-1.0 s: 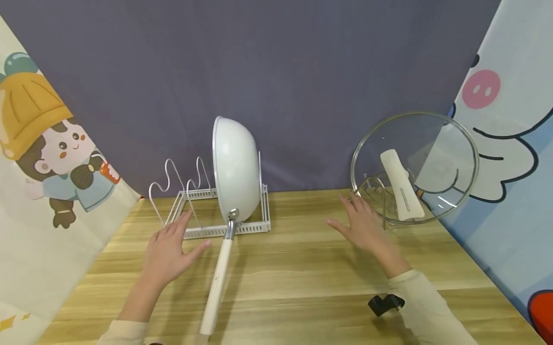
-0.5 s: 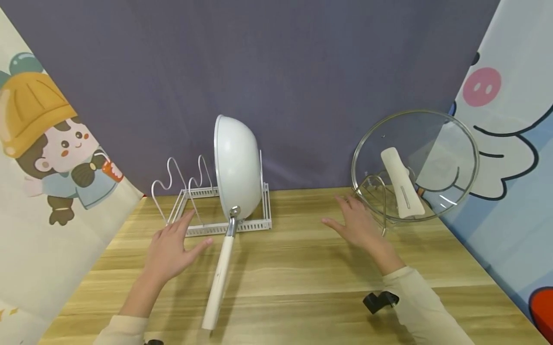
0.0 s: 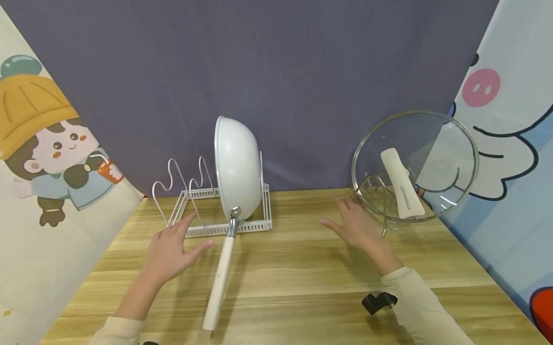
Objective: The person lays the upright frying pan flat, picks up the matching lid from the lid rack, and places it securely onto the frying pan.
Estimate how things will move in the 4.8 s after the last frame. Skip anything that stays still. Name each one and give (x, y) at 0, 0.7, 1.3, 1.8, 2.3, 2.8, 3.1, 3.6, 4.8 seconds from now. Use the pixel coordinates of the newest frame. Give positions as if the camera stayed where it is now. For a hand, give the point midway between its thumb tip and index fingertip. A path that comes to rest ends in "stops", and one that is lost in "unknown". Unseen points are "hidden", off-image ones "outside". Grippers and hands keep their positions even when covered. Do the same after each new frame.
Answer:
left hand: (202, 227) (207, 230) (206, 236) (207, 239) (213, 244) (215, 248) (218, 248) (218, 255) (222, 268)
right hand: (331, 208) (327, 210) (322, 213) (316, 215) (309, 216) (298, 221) (295, 223) (285, 224) (272, 230)

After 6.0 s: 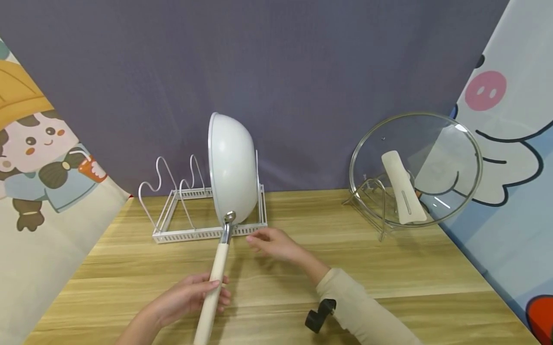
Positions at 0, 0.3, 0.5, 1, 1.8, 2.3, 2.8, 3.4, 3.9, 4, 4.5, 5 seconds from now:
right hand: (248, 240) (243, 241) (239, 241) (235, 240) (224, 243) (219, 245) (215, 244) (214, 241) stops

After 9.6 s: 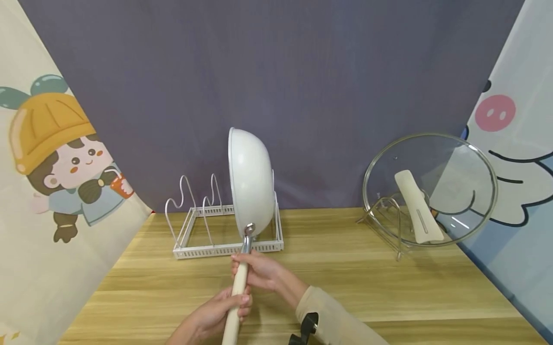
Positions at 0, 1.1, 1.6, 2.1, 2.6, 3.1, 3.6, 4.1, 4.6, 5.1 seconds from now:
white frying pan with dark interior and cream handle: (251, 187) (247, 178) (246, 179) (256, 172) (263, 163) (271, 155) (283, 156) (287, 159) (286, 162) (287, 166)
left hand: (249, 303) (249, 306) (249, 312) (254, 314) (256, 309) (257, 304) (260, 296) stops
right hand: (234, 261) (234, 259) (233, 264) (238, 267) (238, 267) (238, 265) (242, 265) (243, 267) (245, 271) (246, 272)

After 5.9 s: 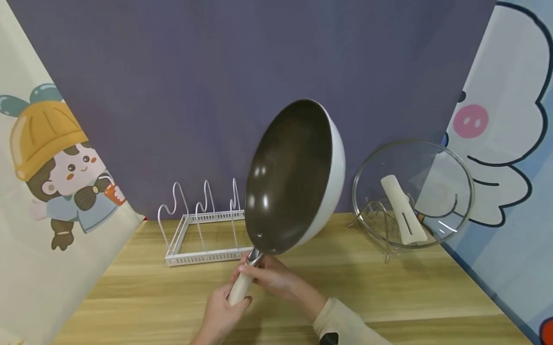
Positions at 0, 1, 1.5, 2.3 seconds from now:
white frying pan with dark interior and cream handle: (293, 182) (309, 194) (314, 203) (314, 212)
left hand: (252, 300) (245, 305) (244, 313) (232, 318)

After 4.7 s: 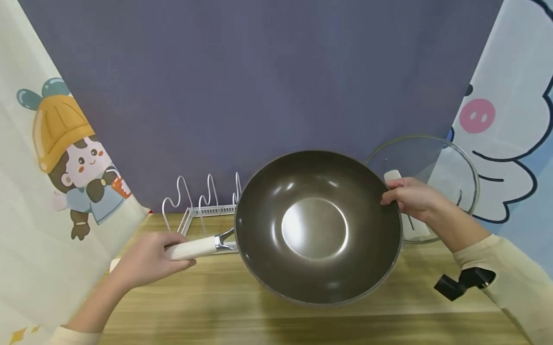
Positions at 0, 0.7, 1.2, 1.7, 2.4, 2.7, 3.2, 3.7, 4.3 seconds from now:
white frying pan with dark interior and cream handle: (315, 228) (314, 234) (317, 241) (316, 245) (319, 249) (321, 252) (312, 275) (312, 275) (310, 281)
left hand: (193, 260) (190, 253) (188, 257) (188, 252) (189, 252) (187, 255) (175, 265) (174, 263) (173, 268)
right hand: (390, 192) (380, 210) (384, 218) unknown

